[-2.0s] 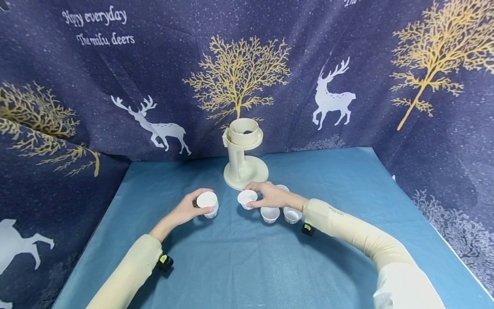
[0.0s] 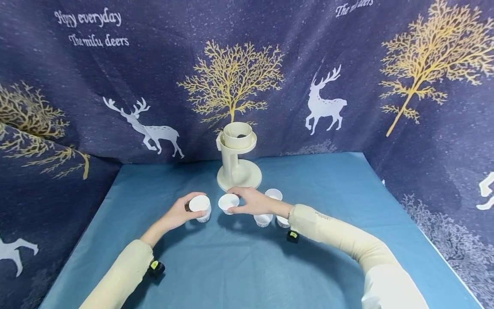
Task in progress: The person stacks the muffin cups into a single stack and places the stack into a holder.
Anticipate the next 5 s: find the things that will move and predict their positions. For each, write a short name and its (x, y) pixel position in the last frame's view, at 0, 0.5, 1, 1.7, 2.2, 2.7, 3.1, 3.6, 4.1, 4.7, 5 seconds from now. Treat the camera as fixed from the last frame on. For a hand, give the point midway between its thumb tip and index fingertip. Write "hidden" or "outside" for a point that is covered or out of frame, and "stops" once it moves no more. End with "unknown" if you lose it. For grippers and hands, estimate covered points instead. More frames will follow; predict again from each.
white muffin cup: (228, 203) (222, 200) (213, 198) (201, 199) (197, 203) stops
right hand: (226, 204) (219, 201) (209, 200) (197, 200) (193, 204) (195, 205) (196, 203) (200, 202) (209, 203) (222, 201) (226, 200)

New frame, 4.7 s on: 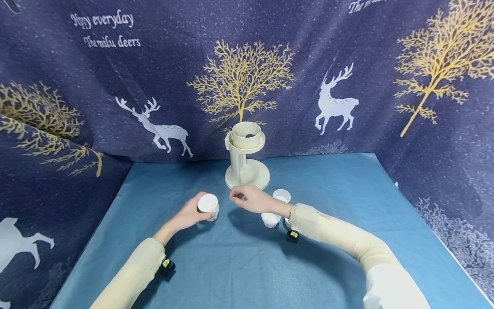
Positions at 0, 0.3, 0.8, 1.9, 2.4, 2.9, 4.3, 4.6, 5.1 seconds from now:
right hand: (230, 201) (234, 200) (242, 201) (257, 206) (260, 211) (261, 216) (266, 219) stops

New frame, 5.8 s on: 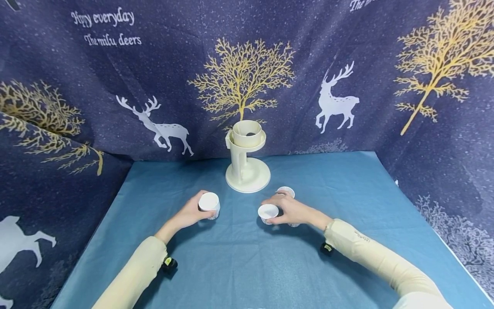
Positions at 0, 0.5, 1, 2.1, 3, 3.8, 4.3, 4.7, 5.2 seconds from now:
white muffin cup: (268, 213) (266, 211) (265, 210) (261, 212) (257, 211) (255, 207) (254, 207) (250, 208) (246, 206)
right hand: (263, 215) (260, 213) (259, 211) (255, 212) (252, 213) (251, 209) (249, 209) (246, 209) (241, 206)

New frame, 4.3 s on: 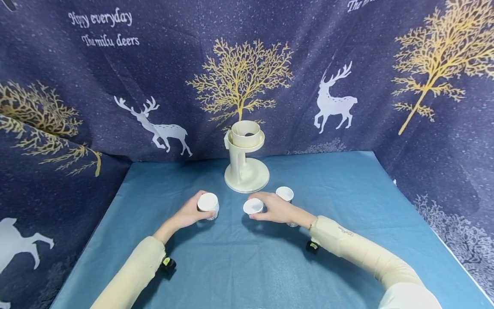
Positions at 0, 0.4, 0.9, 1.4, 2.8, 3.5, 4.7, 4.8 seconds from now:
white muffin cup: (253, 207) (249, 208) (245, 206) (241, 203) (227, 196) (218, 196) (209, 197) (207, 198)
right hand: (248, 209) (245, 210) (240, 207) (236, 204) (221, 199) (212, 197) (204, 197) (203, 197)

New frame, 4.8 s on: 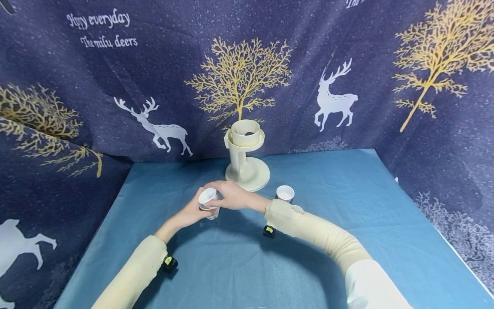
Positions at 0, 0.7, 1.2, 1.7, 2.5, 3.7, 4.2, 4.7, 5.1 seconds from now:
right hand: (203, 197) (201, 198) (202, 200) (203, 200) (204, 202) (243, 186) (257, 184) (271, 186) (276, 188)

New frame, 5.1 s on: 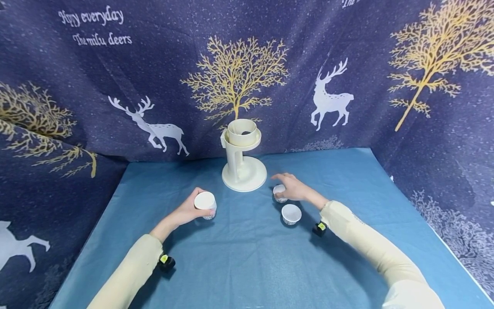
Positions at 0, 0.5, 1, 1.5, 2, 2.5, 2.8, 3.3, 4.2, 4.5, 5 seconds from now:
white muffin cup: (280, 193) (281, 193) (281, 194) (281, 194) (278, 191) (275, 192) (273, 191) (269, 192) (261, 190) (256, 190) (248, 191)
right hand: (272, 187) (275, 191) (278, 193) (278, 193) (274, 191) (270, 191) (268, 191) (265, 192) (256, 190) (252, 191) (244, 193)

